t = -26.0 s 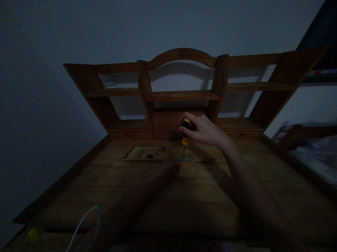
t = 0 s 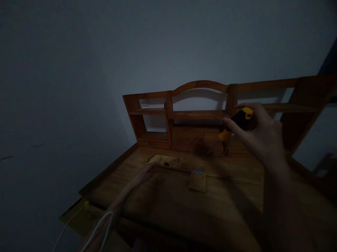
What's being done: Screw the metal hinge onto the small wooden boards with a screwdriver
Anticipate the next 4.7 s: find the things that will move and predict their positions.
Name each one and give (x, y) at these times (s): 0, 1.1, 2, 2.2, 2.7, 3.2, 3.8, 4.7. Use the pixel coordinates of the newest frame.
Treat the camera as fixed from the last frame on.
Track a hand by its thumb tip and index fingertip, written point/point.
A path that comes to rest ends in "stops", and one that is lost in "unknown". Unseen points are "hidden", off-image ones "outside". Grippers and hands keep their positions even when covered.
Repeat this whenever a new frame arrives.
yellow and black screwdriver: (230, 130) (224, 134) (224, 135) (222, 136) (218, 141) (212, 149) (207, 150) (207, 150)
right hand: (226, 122)/(237, 107) (222, 125)/(226, 114) (221, 127)/(226, 116) (218, 127)/(224, 117) (214, 136)/(220, 127) (209, 147)/(214, 140) (204, 149)/(209, 142) (203, 147)/(210, 140)

